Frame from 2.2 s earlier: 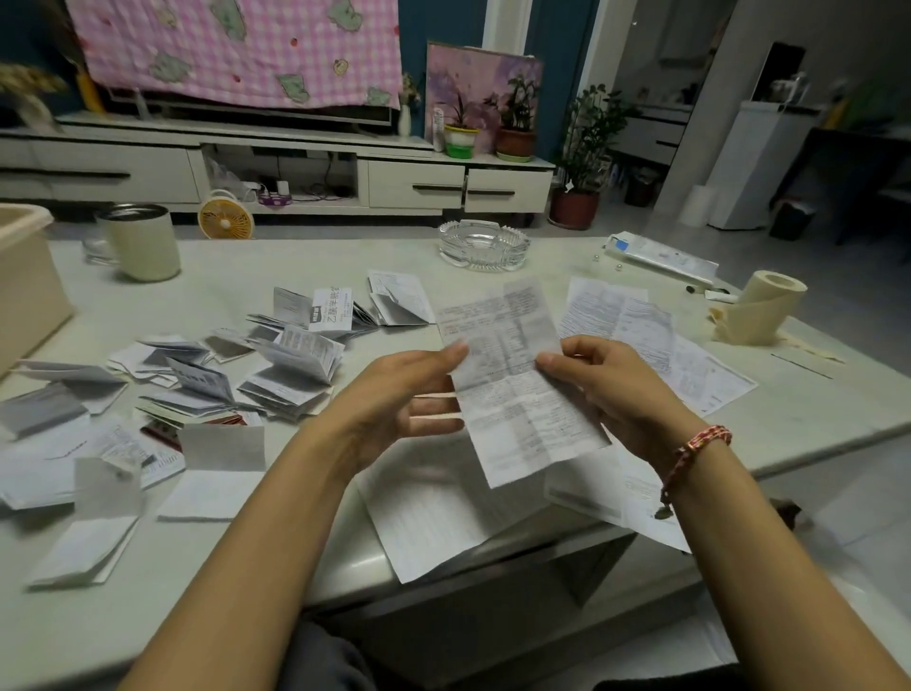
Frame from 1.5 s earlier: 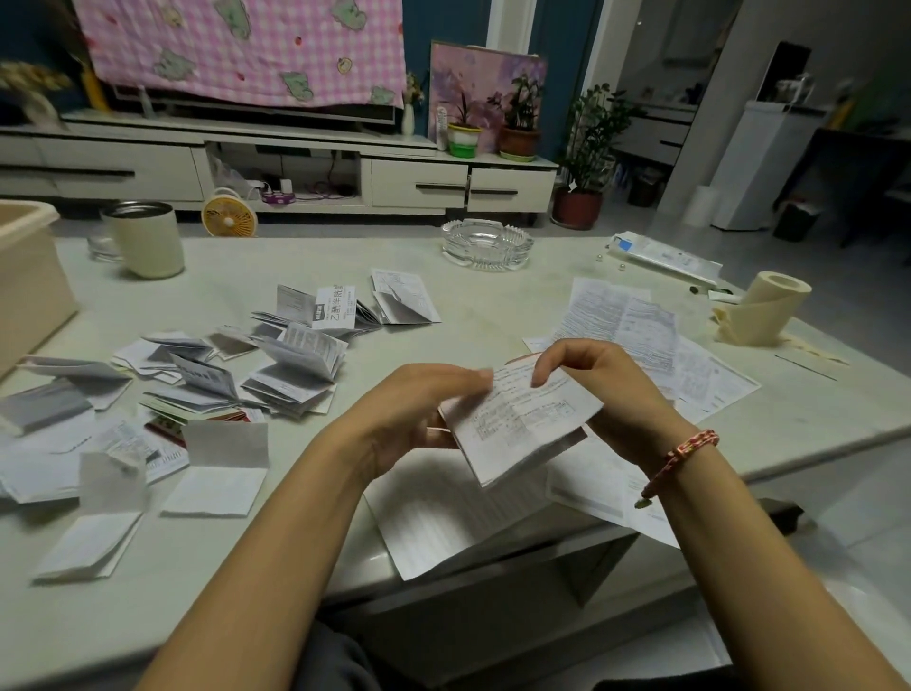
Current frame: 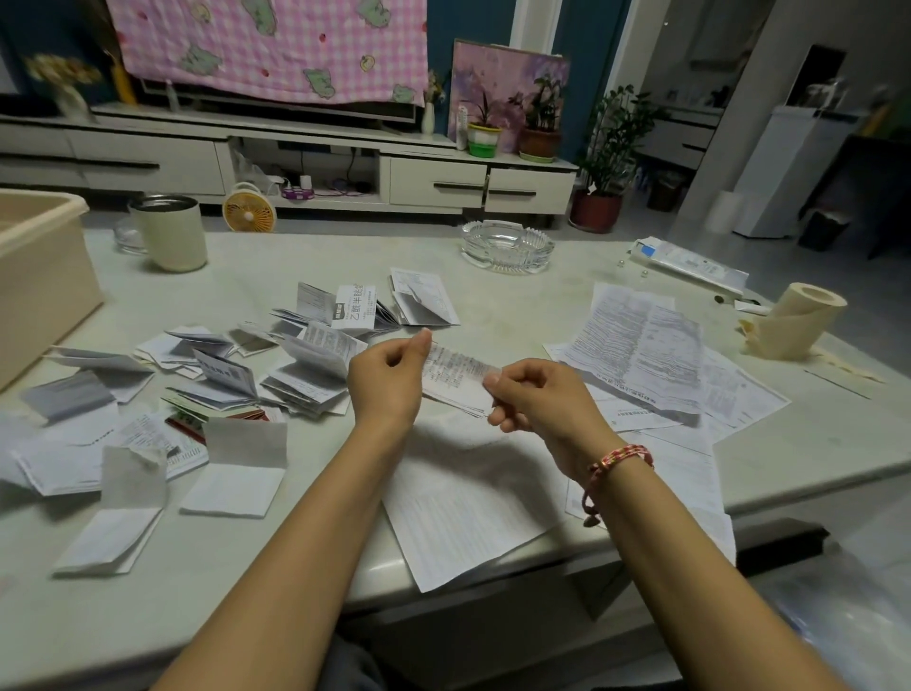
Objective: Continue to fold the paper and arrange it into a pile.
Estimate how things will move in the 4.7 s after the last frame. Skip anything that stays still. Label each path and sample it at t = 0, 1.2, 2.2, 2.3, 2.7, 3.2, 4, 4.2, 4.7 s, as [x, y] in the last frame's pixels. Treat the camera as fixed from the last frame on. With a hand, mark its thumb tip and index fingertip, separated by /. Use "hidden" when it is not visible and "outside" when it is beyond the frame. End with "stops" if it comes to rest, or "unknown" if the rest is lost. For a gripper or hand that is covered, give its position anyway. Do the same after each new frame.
small creased printed leaflet: [455, 379] [439, 308] stops
densely printed creased leaflet: [641, 350] [641, 350] [612, 326] [608, 329] [571, 323] [591, 346] [499, 374] [511, 427] [509, 326]
left hand: [426, 325]/[435, 350] [422, 336]/[435, 321] [496, 356]/[509, 362] [502, 348]/[508, 359] [493, 307]/[516, 365] [507, 311]/[558, 374] [490, 343]/[517, 341] [507, 382]/[526, 394] [471, 333]/[478, 329]
right hand: [484, 377]/[492, 387] [483, 296]/[482, 300] [646, 338]/[642, 357] [642, 315]/[635, 335] [618, 313]/[600, 332] [615, 303]/[637, 319] [609, 298]/[614, 269] [540, 341]/[538, 309] [571, 289]/[564, 301]

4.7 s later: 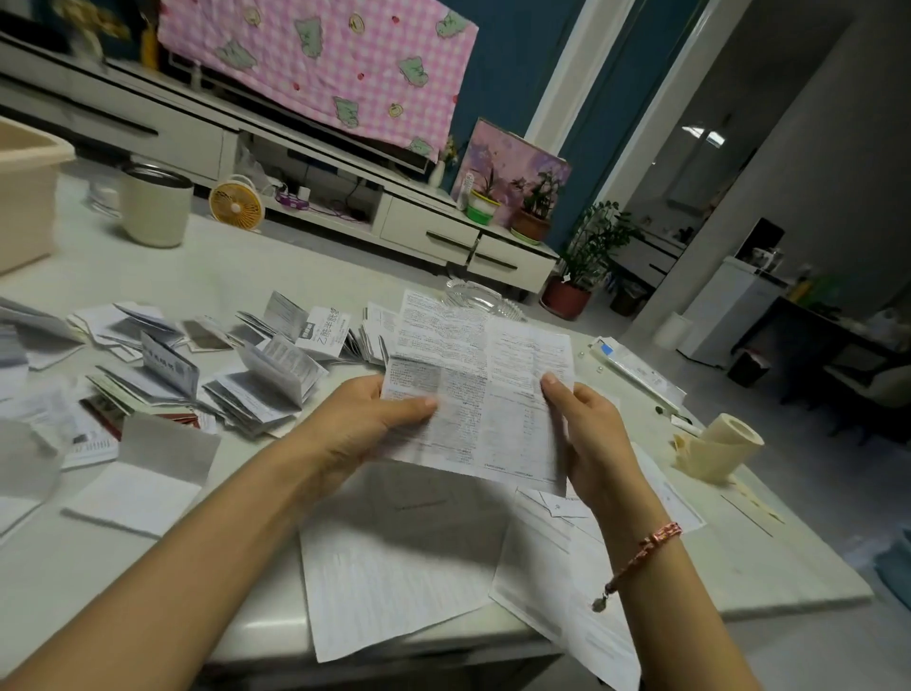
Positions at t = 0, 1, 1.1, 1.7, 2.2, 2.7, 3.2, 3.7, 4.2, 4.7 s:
densely printed creased leaflet: [477, 396] [474, 438] [472, 438] [481, 431] [481, 431] [468, 436] [463, 439] [446, 427] [415, 415] [414, 424]
left hand: [440, 394]/[446, 391] [449, 417]/[452, 428] [446, 414]/[445, 432] [436, 419]/[454, 429] [444, 414]/[479, 426] [453, 437]/[459, 429] [441, 400]/[459, 429] [445, 383]/[451, 403] [410, 359]/[415, 385] [413, 369]/[412, 396]
right hand: [540, 375]/[530, 384] [484, 401]/[473, 391] [480, 409]/[472, 390] [498, 398]/[483, 399] [505, 434]/[482, 420] [497, 410]/[478, 392] [495, 449]/[458, 437] [452, 394]/[466, 424] [443, 389]/[417, 412] [432, 403]/[426, 423]

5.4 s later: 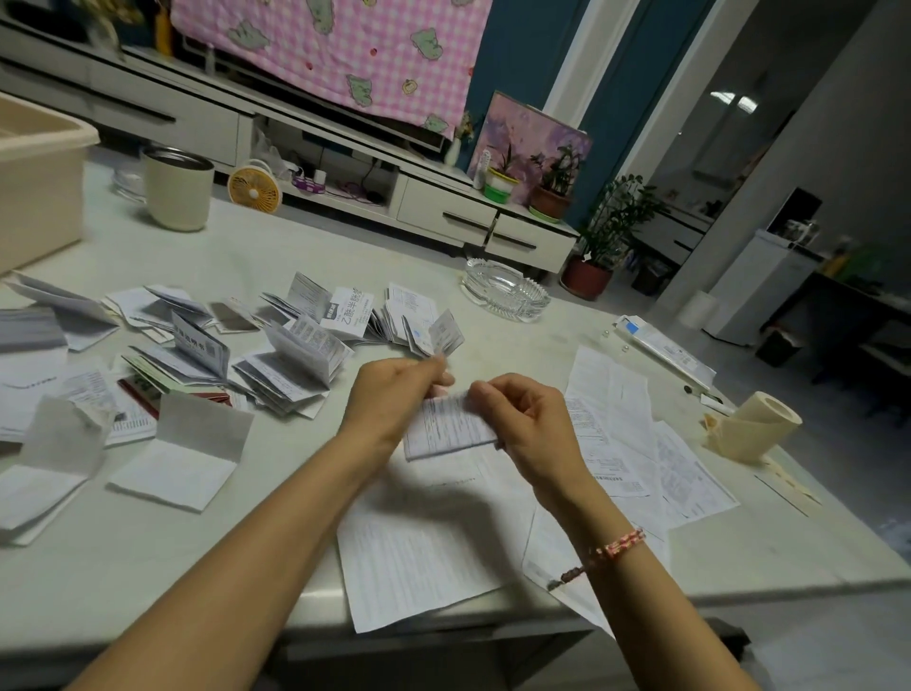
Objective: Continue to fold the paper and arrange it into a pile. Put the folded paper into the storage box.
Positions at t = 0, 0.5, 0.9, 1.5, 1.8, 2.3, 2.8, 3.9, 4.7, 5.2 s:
densely printed creased leaflet: [448, 426] [475, 406] [462, 388] [466, 364] stops
small white printed slip: [604, 453] [604, 453] [604, 453] [604, 453] [604, 453] [570, 426] [548, 397] [515, 391] [475, 425] [527, 361]
left hand: [447, 351]/[449, 383] [471, 360]/[447, 411] [436, 367]/[451, 383] [404, 380]/[419, 364] [424, 383]/[444, 369] [468, 416]/[489, 407] [493, 381]/[476, 387] [463, 393]/[483, 396] [456, 391]/[450, 410] [430, 397]/[452, 391]
right hand: [475, 375]/[469, 398] [500, 360]/[495, 395] [487, 374]/[491, 395] [483, 370]/[500, 369] [508, 343]/[515, 343] [545, 452]/[584, 437] [571, 388]/[554, 384] [533, 399]/[518, 373] [511, 431]/[498, 417] [547, 379]/[550, 368]

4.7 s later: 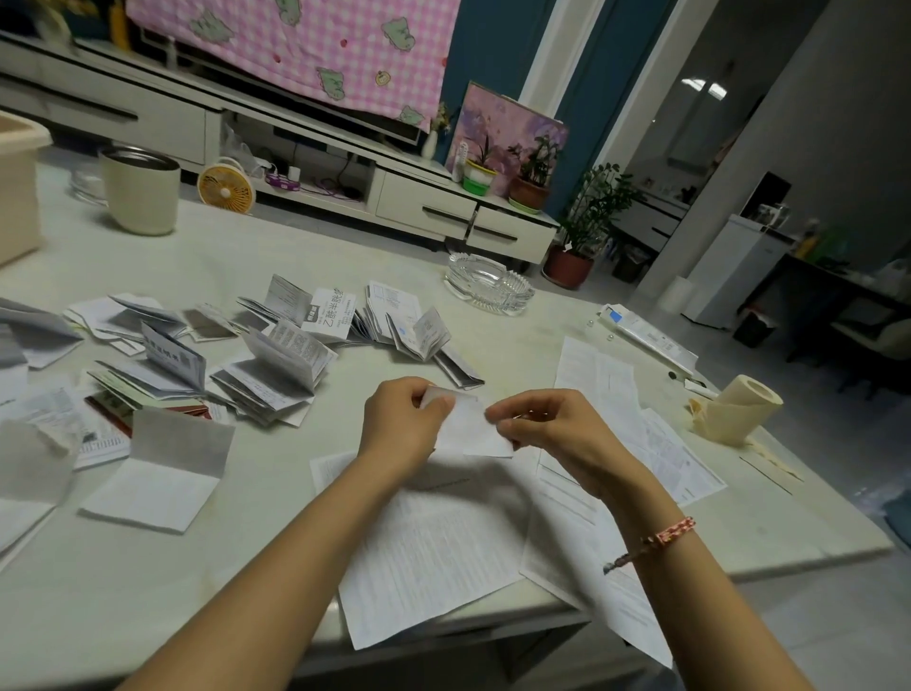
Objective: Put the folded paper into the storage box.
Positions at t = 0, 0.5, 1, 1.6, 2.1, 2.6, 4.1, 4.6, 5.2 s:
small white printed slip: [467, 426] [514, 354] [450, 363] [519, 384] stops
long creased instruction sheet: [591, 492] [591, 492] [591, 492] [591, 492] [617, 466] [609, 477] [570, 489] [499, 484] [463, 458]
left hand: [445, 391]/[440, 410] [419, 398]/[441, 391] [411, 393]/[437, 384] [457, 406]/[479, 403] [475, 433]/[491, 440] [435, 388]/[446, 431] [443, 379]/[443, 386] [453, 415]/[448, 404] [412, 398]/[407, 379]
right hand: [503, 429]/[489, 415] [536, 373]/[539, 361] [467, 374]/[467, 369] [549, 470]/[549, 424] [596, 591]/[562, 532] [577, 433]/[565, 429] [556, 452]/[554, 438] [529, 453]/[527, 469] [504, 508]/[500, 479]

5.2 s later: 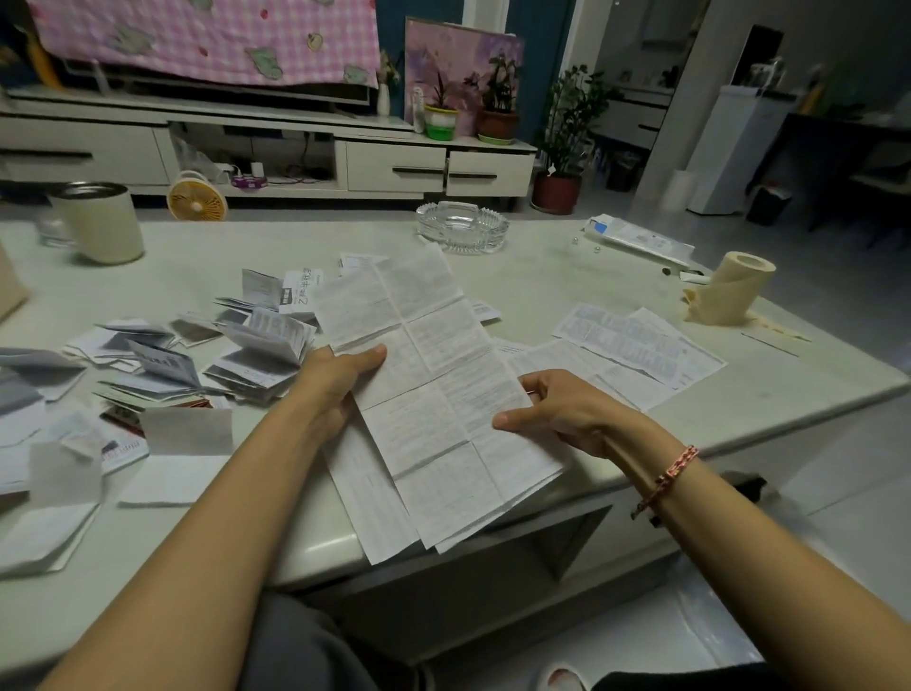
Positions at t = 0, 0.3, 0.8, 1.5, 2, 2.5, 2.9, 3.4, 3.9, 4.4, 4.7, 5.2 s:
long creased instruction sheet: [434, 388] [425, 369] [421, 337] [413, 324] [500, 432] [479, 422] [478, 417] [505, 425] [482, 423] stops
left hand: [388, 349]/[381, 333] [378, 338]/[362, 329] [392, 330]/[378, 324] [391, 325]/[371, 321] [405, 380]/[398, 396] [390, 409]/[363, 397] [387, 414]/[366, 403] [457, 381]/[445, 347] [396, 410]/[378, 370] [367, 382]/[376, 360] [361, 430]/[377, 363] [347, 480]/[375, 361]
right hand: [493, 426]/[488, 403] [498, 431]/[488, 411] [511, 388]/[509, 388] [526, 355]/[520, 372] [581, 406]/[596, 413] [575, 388]/[586, 403] [576, 381]/[584, 393] [574, 397]/[589, 399] [570, 391]/[588, 402] [568, 391]/[582, 397] stops

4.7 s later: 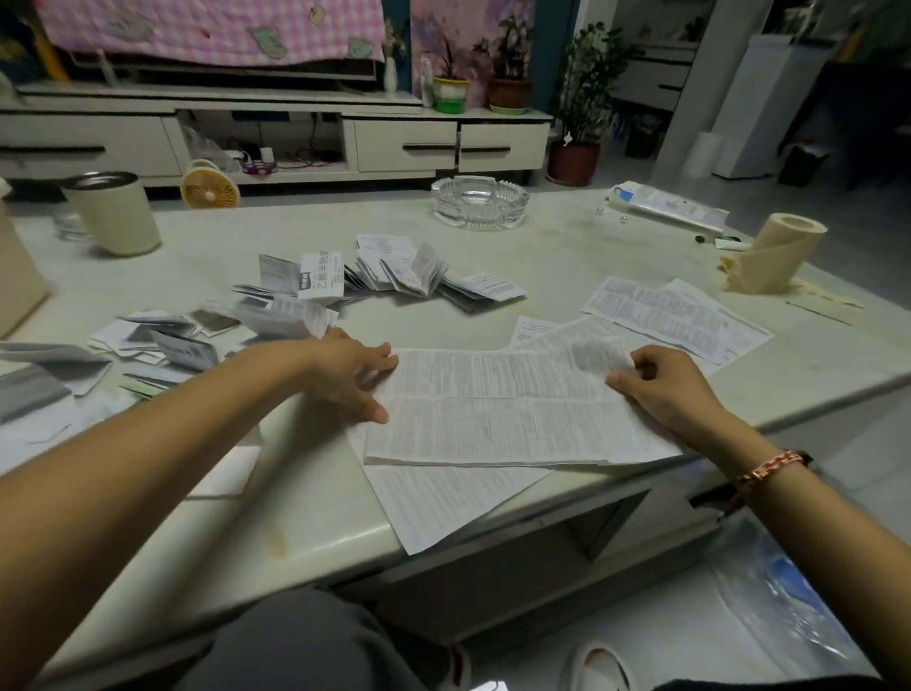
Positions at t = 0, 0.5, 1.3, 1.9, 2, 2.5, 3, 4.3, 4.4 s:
long creased instruction sheet: [512, 405] [513, 403] [509, 373] [501, 319] [505, 318] [466, 358] [486, 306] [471, 371] [476, 387]
left hand: [386, 417]/[399, 347] [375, 468]/[397, 345] [552, 414]/[511, 405] [477, 353]/[493, 364] [473, 344]/[481, 359] [464, 282]/[455, 324] [452, 299]/[438, 311] [427, 345]/[440, 346] [429, 344]/[439, 344]
right hand: [604, 372]/[615, 374] [601, 372]/[612, 377] [600, 329]/[606, 322] [609, 267]/[602, 247] [605, 245]/[590, 242] [452, 358]/[442, 293] [510, 273]/[502, 280] [552, 347]/[512, 356] [577, 326]/[524, 327]

